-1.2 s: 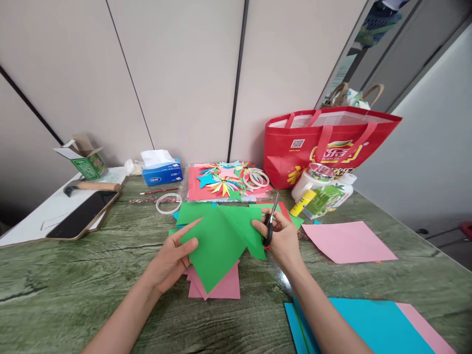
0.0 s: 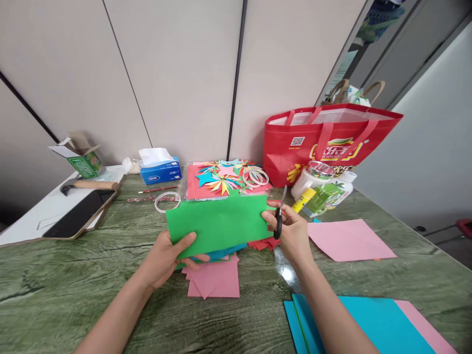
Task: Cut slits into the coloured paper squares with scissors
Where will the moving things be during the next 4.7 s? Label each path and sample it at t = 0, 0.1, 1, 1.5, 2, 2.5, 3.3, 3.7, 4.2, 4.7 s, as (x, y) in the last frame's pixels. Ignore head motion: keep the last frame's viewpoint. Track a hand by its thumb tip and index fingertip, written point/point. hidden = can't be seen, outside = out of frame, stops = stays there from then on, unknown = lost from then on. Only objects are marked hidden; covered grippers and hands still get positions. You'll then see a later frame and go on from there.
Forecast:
green rectangular paper sheet: (218, 224) (202, 207) (206, 208) stops
black-handled scissors: (280, 214) (278, 217) (229, 254) stops
left hand: (199, 237)/(202, 231) (191, 228)/(191, 218) (195, 235)/(194, 240) (194, 234)/(194, 239) (196, 234)/(195, 240) (195, 235)/(194, 246) (195, 237)/(193, 252) stops
right hand: (265, 215)/(268, 204) (264, 215)/(263, 205) (220, 269)/(213, 252) (219, 272)/(214, 251) (219, 272)/(214, 252) (217, 268)/(215, 253) stops

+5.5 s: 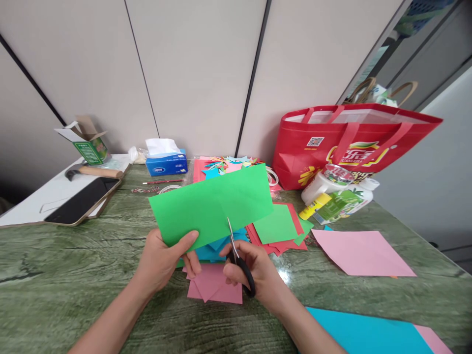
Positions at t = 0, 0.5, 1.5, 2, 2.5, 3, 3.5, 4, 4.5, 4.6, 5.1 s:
green rectangular paper sheet: (213, 206) (218, 211) (218, 211) (221, 216) (222, 216) (223, 217) (223, 216) (223, 216) (226, 220) stops
left hand: (201, 237)/(197, 256) (203, 239)/(198, 262) (203, 238)/(198, 261) (207, 242)/(201, 259) (208, 243)/(200, 262) (209, 243)/(200, 265) (208, 243)/(200, 262) (209, 244)/(200, 264) (208, 241)/(203, 263) (208, 243)/(202, 269) (208, 242)/(206, 263)
right hand: (221, 269)/(222, 260) (224, 271)/(222, 255) (220, 267)/(223, 259) (222, 269)/(231, 259) (222, 269)/(231, 263) (220, 272)/(232, 261) (221, 266)/(228, 262) (220, 265)/(230, 262) (219, 272)/(230, 258) (221, 273)/(227, 249) (222, 270)/(232, 250)

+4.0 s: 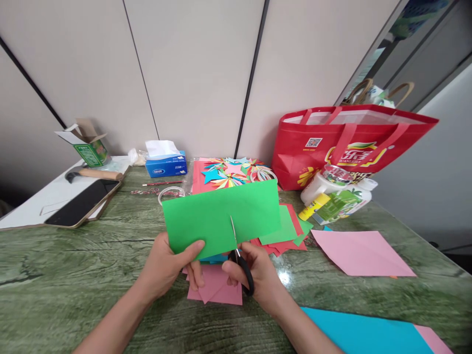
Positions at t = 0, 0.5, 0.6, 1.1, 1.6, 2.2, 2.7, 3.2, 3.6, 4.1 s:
left hand: (209, 245)/(200, 265) (207, 242)/(202, 264) (208, 244)/(202, 270) (207, 243)/(205, 264) (208, 243)/(206, 262) (207, 243)/(207, 261) (208, 243)/(209, 259) stops
right hand: (219, 266)/(229, 263) (218, 273)/(229, 259) (221, 273)/(227, 250) (222, 271)/(231, 251) (222, 267)/(228, 245) (223, 266)/(227, 243) (223, 265)/(230, 252) (222, 263)/(231, 256) (223, 261)/(230, 255) (222, 265)/(227, 252)

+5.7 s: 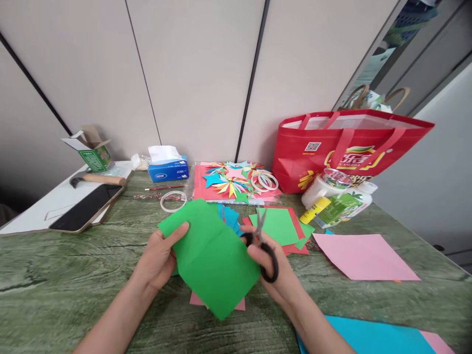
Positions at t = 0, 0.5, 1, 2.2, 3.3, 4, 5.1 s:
green rectangular paper sheet: (211, 252) (221, 224) (224, 229) (208, 221) stops
black-handled scissors: (260, 242) (280, 233) (286, 230) (241, 259) stops
left hand: (193, 227)/(193, 218) (193, 227)/(191, 216) (201, 239)/(203, 238) (202, 235)/(201, 228) stops
right hand: (248, 248)/(242, 232) (258, 232)/(268, 221) (265, 230)/(275, 219) (235, 280)/(225, 259) (233, 284)/(226, 257) (231, 276)/(226, 259) (228, 271)/(228, 264)

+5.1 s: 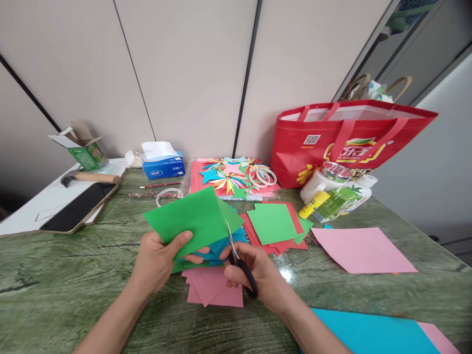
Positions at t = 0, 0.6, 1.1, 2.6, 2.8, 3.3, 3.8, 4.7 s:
left hand: (195, 234)/(194, 227) (198, 236)/(196, 230) (198, 236)/(196, 232) (197, 235)/(196, 234) (197, 236)/(196, 234) (201, 240)/(201, 248) (201, 239)/(202, 244) (201, 237)/(197, 241)

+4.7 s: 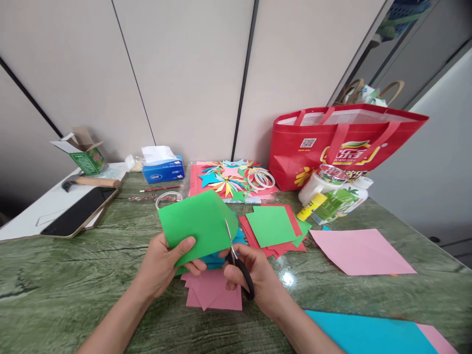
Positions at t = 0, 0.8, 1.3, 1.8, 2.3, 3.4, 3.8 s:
black-handled scissors: (235, 256) (234, 258) (233, 258) (232, 258) (232, 261) (229, 265) (231, 266)
left hand: (200, 240)/(196, 244) (197, 240)/(193, 243) (197, 239)/(192, 242) (196, 239)/(192, 240) (197, 241)/(192, 242) (192, 245)/(188, 251) (193, 248)/(191, 252)
right hand: (222, 269)/(221, 261) (220, 276)/(221, 262) (219, 278)/(222, 266) (217, 278)/(222, 268) (215, 282)/(220, 265) (214, 294)/(228, 277) (214, 290)/(230, 279)

